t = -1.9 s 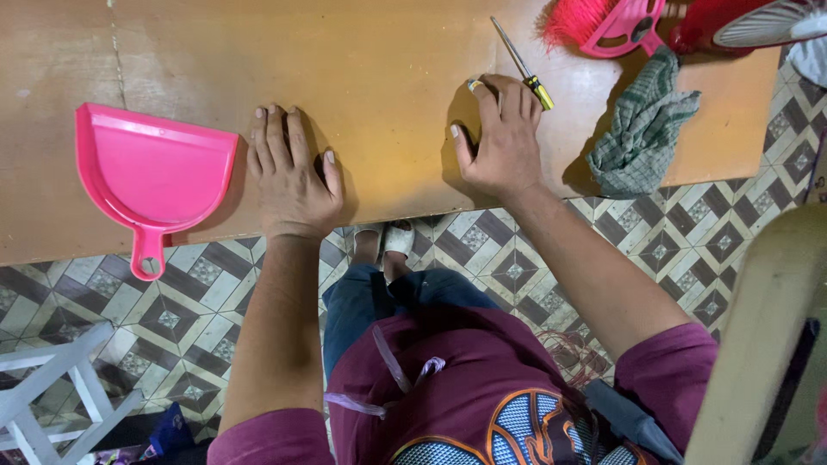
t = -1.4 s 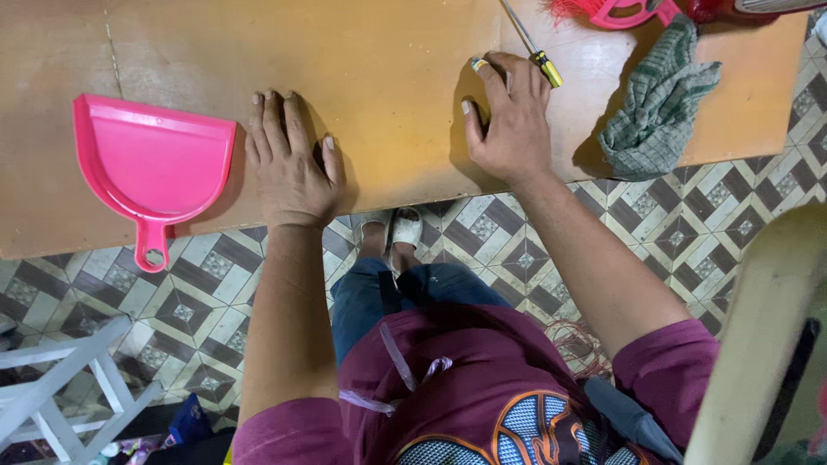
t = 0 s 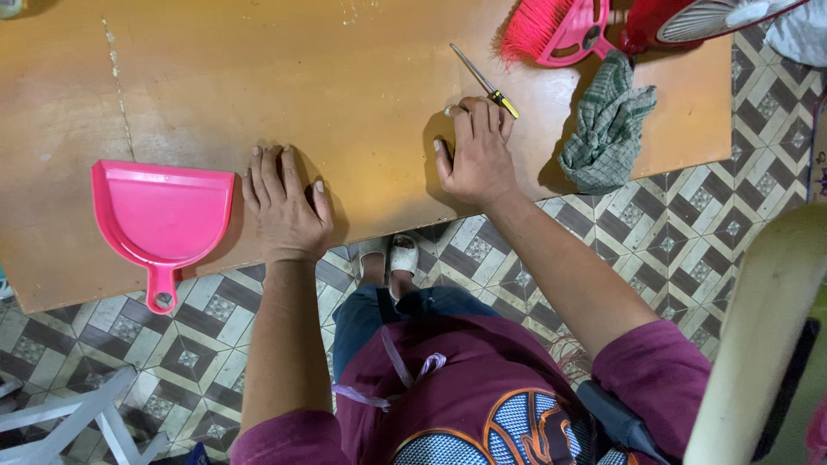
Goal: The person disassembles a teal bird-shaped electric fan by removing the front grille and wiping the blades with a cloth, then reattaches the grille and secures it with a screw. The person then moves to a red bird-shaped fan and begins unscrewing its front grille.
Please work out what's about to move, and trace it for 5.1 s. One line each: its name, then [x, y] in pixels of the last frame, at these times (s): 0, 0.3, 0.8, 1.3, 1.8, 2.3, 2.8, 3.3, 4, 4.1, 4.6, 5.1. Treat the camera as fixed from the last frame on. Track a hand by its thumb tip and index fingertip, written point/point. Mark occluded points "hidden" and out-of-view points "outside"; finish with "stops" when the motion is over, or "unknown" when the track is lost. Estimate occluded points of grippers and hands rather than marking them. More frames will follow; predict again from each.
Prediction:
red bird-shaped fan: [708, 18] [708, 18] [708, 18] [708, 18] [708, 18] [708, 18] outside [805, 37] [534, 105] [483, 103] [377, 78] [356, 76]
left hand: [319, 184]/[284, 147] [320, 183]/[286, 144] [320, 182]/[287, 139] [324, 183]/[291, 141] [330, 187]/[297, 145] [413, 126]/[393, 89] [664, 28]/outside [744, 31]/[719, 15] [460, 125]/[457, 125] [403, 132]/[404, 129] [298, 122]/[294, 112] [268, 135]/[272, 129]
right hand: [439, 147]/[452, 111] [440, 147]/[451, 110] [441, 147]/[454, 99] [446, 148]/[456, 103] [573, 215]/[571, 208] [725, 125]/[725, 114] [757, 36]/outside outside [633, 100]/[651, 56] [576, 99]/[584, 56] [436, 68]/[441, 43] [451, 90]/[441, 90]

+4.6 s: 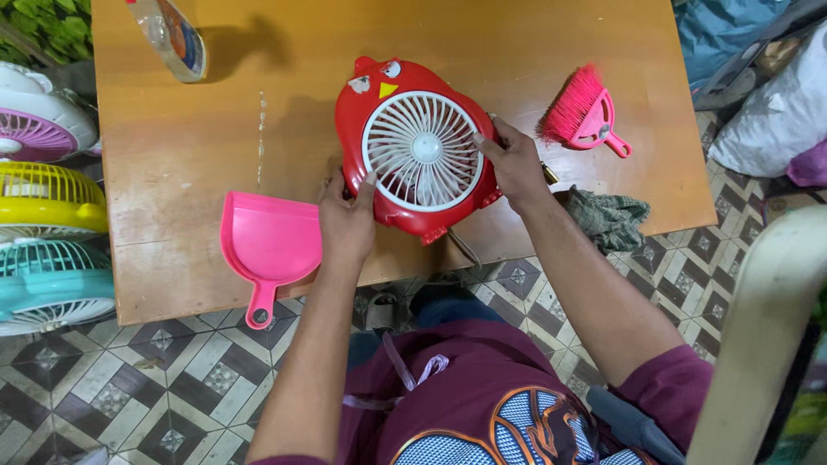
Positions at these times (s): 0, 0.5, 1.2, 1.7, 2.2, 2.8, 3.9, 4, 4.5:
red bird-shaped fan: [416, 145] [395, 144] [395, 140] [436, 111] [433, 164] [409, 133] [408, 152] [406, 152] [397, 154]
yellow-handled screwdriver: [547, 172] [547, 172] [547, 172] [547, 172] [547, 172] [547, 172] [547, 172] [547, 172] [528, 158]
left hand: [373, 174]/[364, 167] [345, 184]/[338, 181] [350, 190]/[346, 183] [342, 154]/[356, 148] [378, 194]/[356, 165] [392, 195]/[397, 193] [358, 201]/[361, 211] [354, 194]/[358, 200] [357, 196]/[350, 185]
right hand: [476, 137]/[474, 120] [483, 153]/[467, 154] [471, 157]/[454, 146] [479, 174]/[495, 114] [468, 232]/[462, 221] [458, 222]/[440, 211] [549, 181]/[555, 168] [548, 185]/[558, 168] [540, 181]/[549, 169]

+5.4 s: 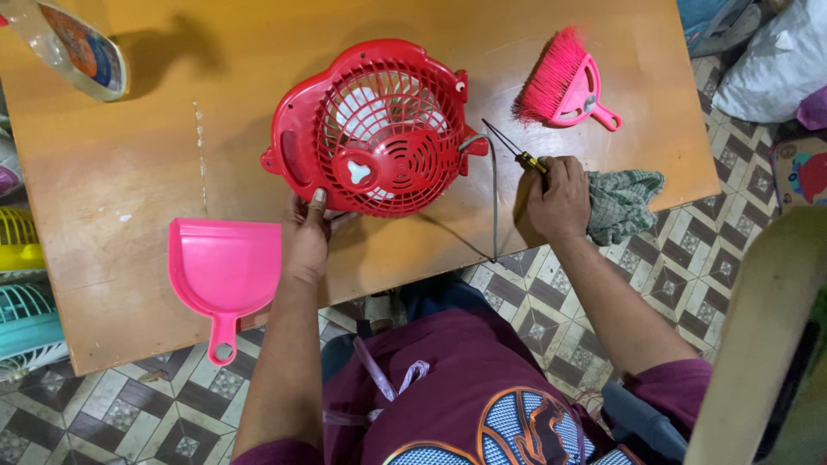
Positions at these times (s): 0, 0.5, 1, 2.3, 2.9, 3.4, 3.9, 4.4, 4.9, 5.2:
red bird-shaped fan: [371, 130] [368, 131] [368, 129] [374, 136] [391, 142] [394, 146] [391, 144] [388, 142] [375, 140] [370, 140]
yellow-handled screwdriver: [517, 151] [515, 152] [516, 152] [511, 153] [515, 151] [519, 151] [519, 149] [521, 151] [568, 162] [537, 189]
left hand: [318, 189]/[320, 172] [317, 188]/[319, 173] [313, 192]/[321, 173] [324, 198]/[328, 178] [334, 205]/[338, 186] [335, 208]/[336, 186] [332, 207]/[334, 186] [329, 205]/[333, 186] [326, 199]/[331, 186] [324, 197]/[324, 182]
right hand: [536, 176]/[543, 161] [534, 175]/[542, 161] [533, 172]/[542, 162] [533, 171]/[542, 161] [534, 172]/[544, 159] [536, 176]/[544, 160] [536, 178]/[543, 159] [536, 176]/[545, 161] [576, 174]/[577, 164] [578, 175]/[572, 173]

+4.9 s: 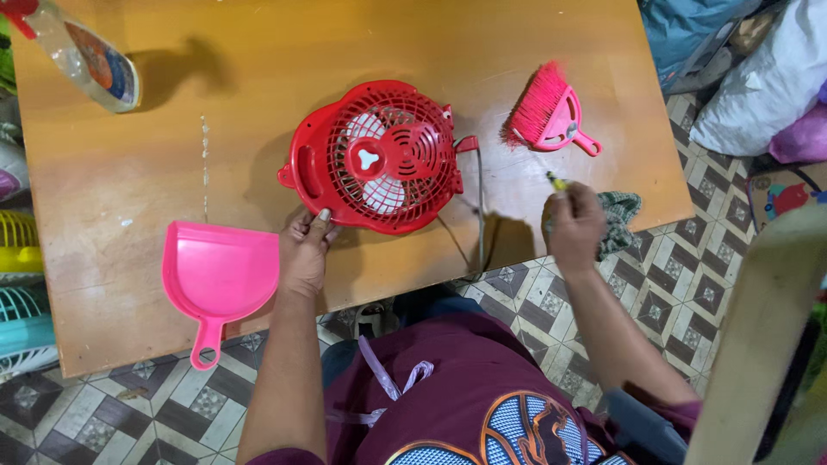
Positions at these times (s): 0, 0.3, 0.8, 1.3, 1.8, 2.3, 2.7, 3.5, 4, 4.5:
yellow-handled screwdriver: [554, 181] [531, 201] [492, 176] [489, 173] [485, 176] [478, 176] [474, 170] [469, 174] [481, 166] [475, 174]
left hand: [325, 211]/[330, 200] [325, 209]/[324, 196] [332, 208]/[338, 204] [332, 207]/[337, 205] [334, 207]/[339, 206] stops
right hand: [561, 193]/[562, 185] [564, 192]/[558, 191] [511, 168]/[516, 171] [505, 166]/[511, 169] [499, 166]/[507, 169] [489, 169]/[498, 169] [480, 170]/[487, 165] [476, 185]/[487, 175] [484, 151]/[504, 160] [479, 158]/[505, 169]

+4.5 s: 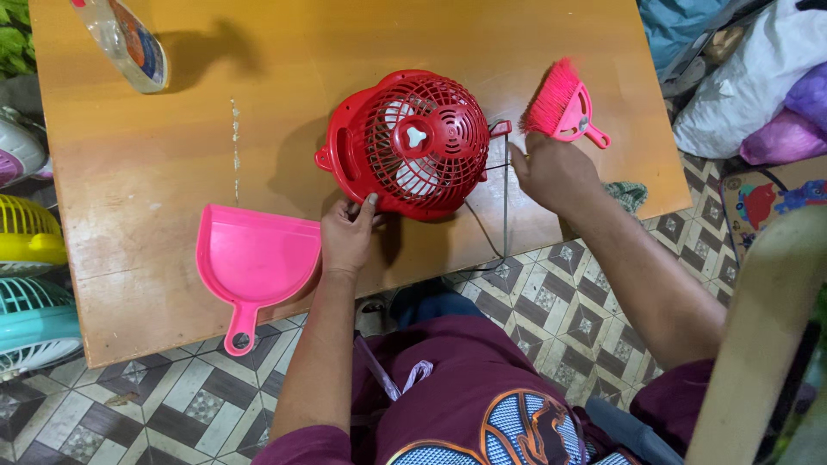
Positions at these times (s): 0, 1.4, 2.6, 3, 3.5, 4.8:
left hand: [371, 196]/[372, 198] [370, 198]/[370, 197] [372, 204]/[303, 172] [371, 204]/[323, 169] stops
right hand: [513, 148]/[534, 159] [508, 154]/[528, 146] [509, 156]/[519, 145] [507, 152]/[522, 141] [504, 154]/[513, 129] [503, 156]/[512, 130]

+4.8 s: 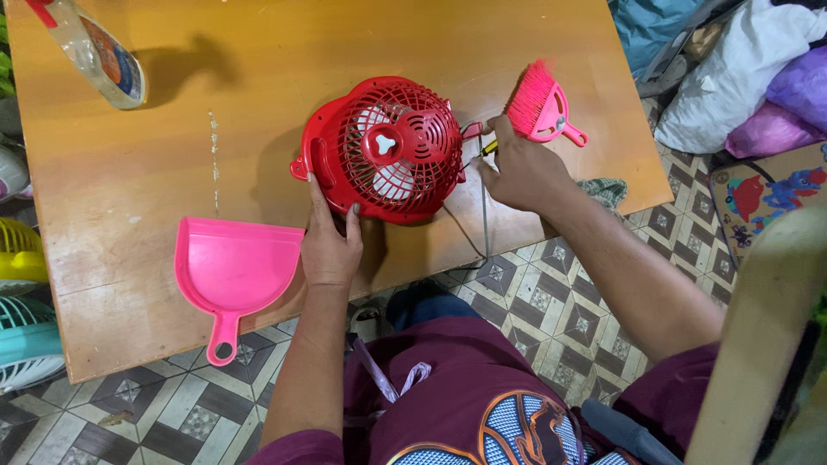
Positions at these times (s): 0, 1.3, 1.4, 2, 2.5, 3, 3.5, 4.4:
red bird-shaped fan: [381, 150] [404, 139] [404, 139] [400, 140] [402, 140] stops
yellow-handled screwdriver: [481, 154] [493, 186] [492, 186] [480, 181] stops
left hand: [356, 208]/[304, 173] [361, 199]/[356, 209] stops
right hand: [485, 157]/[493, 130] [502, 178]/[507, 181] [502, 177]/[507, 180] [485, 173]/[505, 183] [478, 180]/[490, 166] [478, 182]/[489, 167] [481, 185]/[494, 173] [484, 179]/[495, 164]

